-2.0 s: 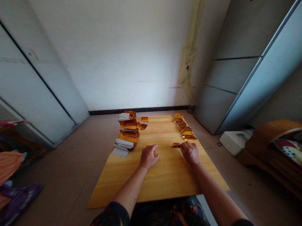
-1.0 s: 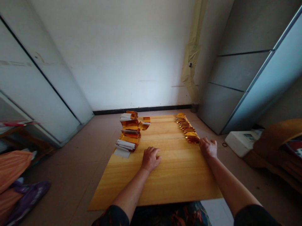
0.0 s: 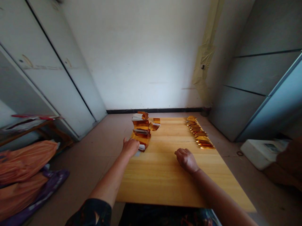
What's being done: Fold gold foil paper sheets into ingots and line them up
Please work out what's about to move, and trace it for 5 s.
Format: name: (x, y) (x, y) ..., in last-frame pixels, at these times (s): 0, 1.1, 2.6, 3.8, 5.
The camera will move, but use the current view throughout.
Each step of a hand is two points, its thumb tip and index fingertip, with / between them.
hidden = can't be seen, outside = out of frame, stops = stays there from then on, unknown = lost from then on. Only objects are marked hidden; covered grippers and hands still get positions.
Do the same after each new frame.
gold foil sheet with white back: hidden (148, 130) (141, 137) (162, 144) (171, 165)
left hand: (138, 144)/(139, 148) (150, 136)/(152, 134) (140, 137)/(140, 140) (160, 144)/(162, 145) (163, 176)/(168, 169)
right hand: (179, 154)/(176, 156) (171, 159)/(167, 161) (172, 161)/(169, 162) (172, 147)/(168, 148) (171, 153)/(171, 154)

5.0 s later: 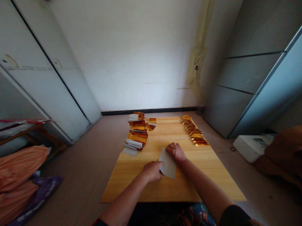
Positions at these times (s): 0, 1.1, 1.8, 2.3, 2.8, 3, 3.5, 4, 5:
gold foil sheet with white back: (168, 163) (171, 155) stops
left hand: (160, 174)/(165, 168) (164, 152)/(165, 152) (164, 153)/(163, 145) (163, 150)/(163, 143) unknown
right hand: (168, 151)/(168, 153) (175, 152)/(173, 148) (174, 151)/(172, 150) (175, 153)/(171, 152) (176, 154)/(172, 152) (175, 152)/(171, 151) (173, 152)/(171, 153) (169, 158)/(171, 156) (178, 158)/(173, 155)

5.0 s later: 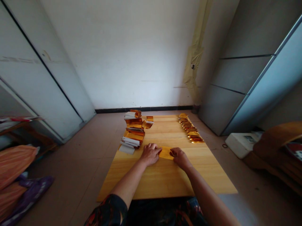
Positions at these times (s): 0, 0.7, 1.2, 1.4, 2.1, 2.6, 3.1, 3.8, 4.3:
left hand: (159, 153)/(162, 150) (162, 159)/(160, 151) (162, 159)/(160, 151) (162, 155)/(160, 152) (159, 150)/(160, 150) (159, 148)/(159, 148) (160, 150)/(159, 147) stops
right hand: (174, 155)/(169, 152) (170, 160)/(169, 159) (169, 158)/(168, 158) (169, 159)/(168, 157) (171, 150)/(169, 151) (171, 148)/(170, 148) (170, 149)/(169, 149) (165, 152)/(169, 150) (171, 152)/(169, 150)

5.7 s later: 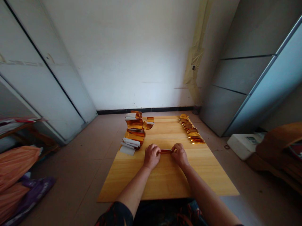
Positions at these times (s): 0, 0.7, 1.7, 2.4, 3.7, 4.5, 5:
left hand: (158, 153)/(161, 152) (156, 154)/(160, 155) (159, 155)/(159, 146) (159, 156)/(162, 153) stops
right hand: (175, 153)/(172, 151) (171, 153)/(169, 149) (169, 157)/(168, 155) (169, 160)/(168, 160) (175, 161)/(171, 159) (170, 156)/(168, 159) (170, 156)/(168, 158)

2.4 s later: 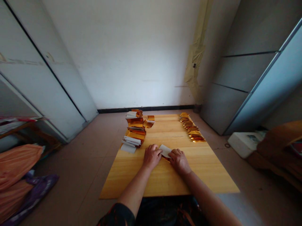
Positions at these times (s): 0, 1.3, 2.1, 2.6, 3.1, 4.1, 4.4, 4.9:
right hand: (169, 158)/(169, 158) (175, 159)/(171, 158) (170, 154)/(169, 157) stops

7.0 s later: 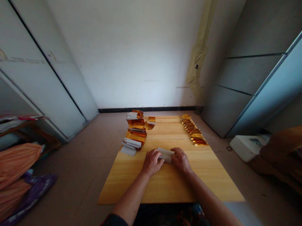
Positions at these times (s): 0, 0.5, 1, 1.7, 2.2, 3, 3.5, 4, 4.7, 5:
left hand: (163, 159)/(162, 157) (162, 158)/(161, 158) (160, 156)/(162, 155) (157, 155)/(161, 145) (158, 154)/(161, 152) (155, 156)/(159, 150) (156, 154)/(159, 151) (161, 156)/(165, 153) (163, 158)/(164, 158) (164, 158)/(164, 158)
right hand: (173, 154)/(170, 151) (168, 160)/(167, 153) (170, 156)/(168, 151) (171, 153)/(169, 148) (172, 154)/(169, 148) (168, 160)/(166, 156) (170, 153)/(166, 152) (170, 152)/(167, 147) (173, 157)/(170, 156) (175, 158)/(171, 156)

